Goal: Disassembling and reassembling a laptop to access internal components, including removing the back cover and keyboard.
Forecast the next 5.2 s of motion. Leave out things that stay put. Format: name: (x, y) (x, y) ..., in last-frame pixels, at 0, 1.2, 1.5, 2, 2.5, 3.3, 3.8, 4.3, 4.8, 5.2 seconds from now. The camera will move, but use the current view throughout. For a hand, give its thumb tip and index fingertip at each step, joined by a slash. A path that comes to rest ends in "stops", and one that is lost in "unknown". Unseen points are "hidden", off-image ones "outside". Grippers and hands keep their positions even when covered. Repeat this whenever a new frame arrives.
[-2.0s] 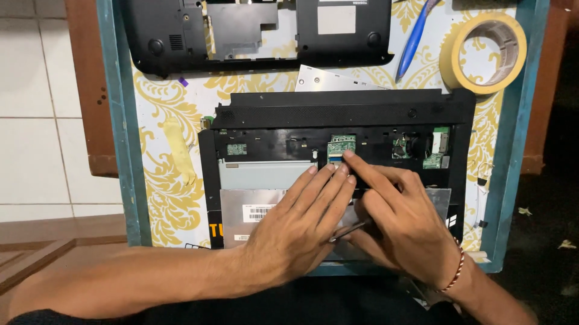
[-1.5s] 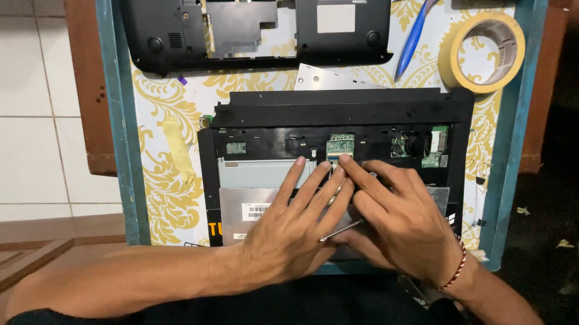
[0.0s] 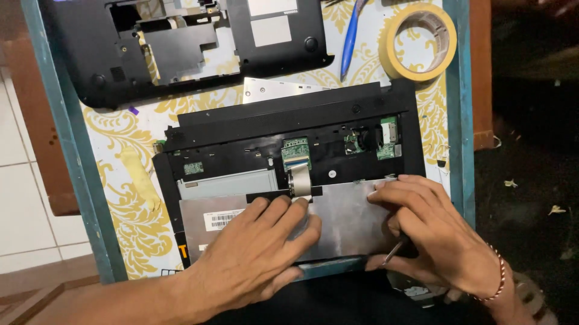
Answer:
screwdriver with black and red handle: (398, 247) (388, 133) (391, 133) (390, 138) (388, 136) (388, 135) (387, 136) (394, 147) (394, 175) (381, 173)
left hand: (297, 270)/(314, 221) (329, 141)/(335, 134) (330, 140)/(335, 135) (332, 141)/(338, 136) (331, 141)/(340, 135) (333, 144)/(339, 136) (336, 146)/(339, 139) (334, 139)/(335, 144) (322, 150)/(339, 146) (326, 152)/(341, 145)
right hand: (368, 266)/(401, 234) (346, 142)/(377, 148) (349, 137)/(377, 147) (349, 135)/(372, 148) (351, 135)/(364, 143) (352, 137)/(382, 152) (354, 141)/(380, 152) (357, 148)/(384, 158) (365, 155)/(386, 174) (370, 150)/(379, 169)

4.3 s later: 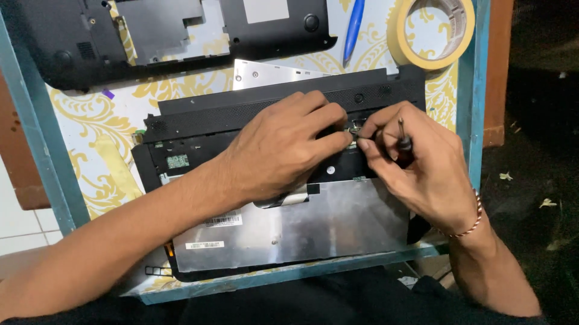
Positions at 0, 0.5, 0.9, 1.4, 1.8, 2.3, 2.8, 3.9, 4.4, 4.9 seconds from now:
screwdriver with black and red handle: (404, 144) (403, 175) (386, 174) (386, 167) (406, 155) (410, 148) (401, 146) (410, 145) (426, 75) (381, 24)
left hand: (337, 132)/(338, 137) (323, 144)/(342, 139) (327, 146)/(344, 138) (316, 153)/(347, 139) (352, 148)/(353, 136) (346, 139)/(355, 125) (344, 136)/(355, 123) (343, 130)/(359, 125) (337, 128)/(358, 118) (330, 133)/(355, 118)
right hand: (363, 143)/(392, 155) (371, 151)/(394, 174) (376, 145)/(385, 167) (382, 149)/(387, 168) (378, 134)/(405, 158) (386, 128)/(405, 157) (395, 129)/(403, 153) (394, 127)/(407, 156) (443, 83)/(437, 74) (369, 16)/outside

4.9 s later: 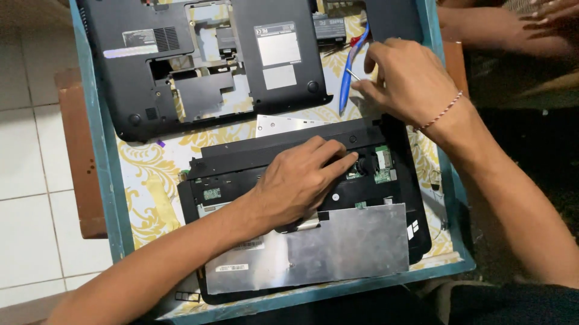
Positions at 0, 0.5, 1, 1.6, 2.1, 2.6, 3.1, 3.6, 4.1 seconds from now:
screwdriver with black and red handle: (369, 86) (371, 96) (374, 106) stops
small translucent red screwdriver: (355, 42) hidden hidden (411, 145) (401, 152) stops
right hand: (359, 82)/(369, 70) (341, 52)/(338, 48) (395, 85)/(398, 73) (384, 151)/(386, 142) (376, 153)/(387, 146) (376, 152)/(388, 147) stops

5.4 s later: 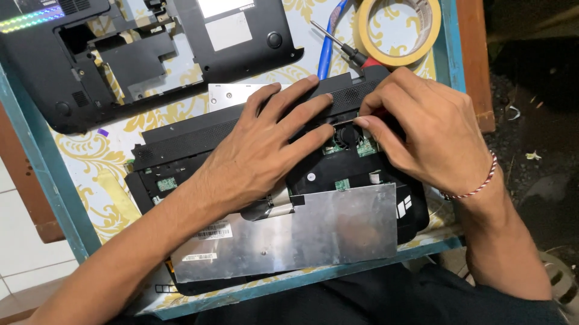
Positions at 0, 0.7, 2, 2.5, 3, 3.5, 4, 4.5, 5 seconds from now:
left hand: (300, 132)/(325, 130) (296, 134)/(324, 126) (307, 137)/(325, 135) (310, 137)/(326, 126) (304, 135)/(322, 125) (306, 138)/(326, 129) (297, 134)/(330, 125) (307, 142)/(334, 126) (305, 142)/(333, 126)

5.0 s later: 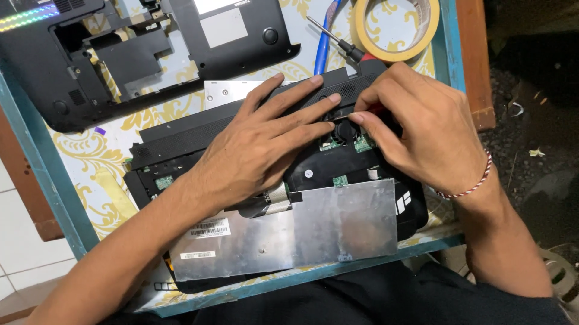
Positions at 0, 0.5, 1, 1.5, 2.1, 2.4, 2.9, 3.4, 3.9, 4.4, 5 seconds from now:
small translucent red screwdriver: (378, 109) (375, 110) (375, 111) (376, 111) (379, 109) (377, 108) (393, 137) (402, 136) (373, 151) (356, 159) (387, 129)
left hand: (304, 140)/(331, 124) (302, 133)/(319, 119) (293, 132)/(315, 137) (303, 138)/(330, 125) (298, 130)/(318, 119) (295, 128)/(315, 121) (288, 130)/(321, 117) (291, 136)/(326, 117) (290, 138)/(324, 117) (287, 139)/(323, 118) (288, 134)/(324, 115)
right hand: (353, 109)/(368, 109) (351, 111)/(366, 107) (350, 112)/(364, 108) (351, 111)/(368, 107) (354, 109)/(368, 107) (351, 109)/(365, 107) (368, 124)/(375, 119) (367, 132)/(408, 119) (343, 143)/(369, 160) (336, 143)/(355, 159) (355, 125)/(397, 118)

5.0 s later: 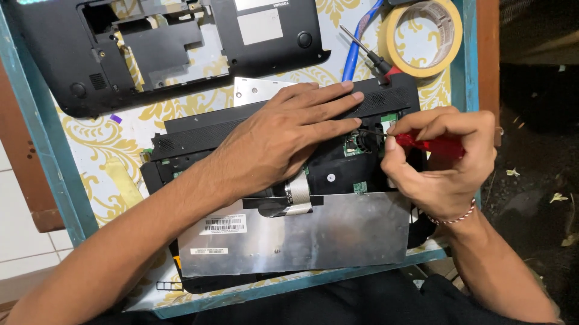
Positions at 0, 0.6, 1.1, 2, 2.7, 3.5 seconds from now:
small translucent red screwdriver: (420, 142) (420, 138) (424, 136) (422, 129) stops
right hand: (386, 135)/(431, 132) (389, 133)/(432, 128) (392, 131)/(438, 124) (392, 128)/(435, 118) stops

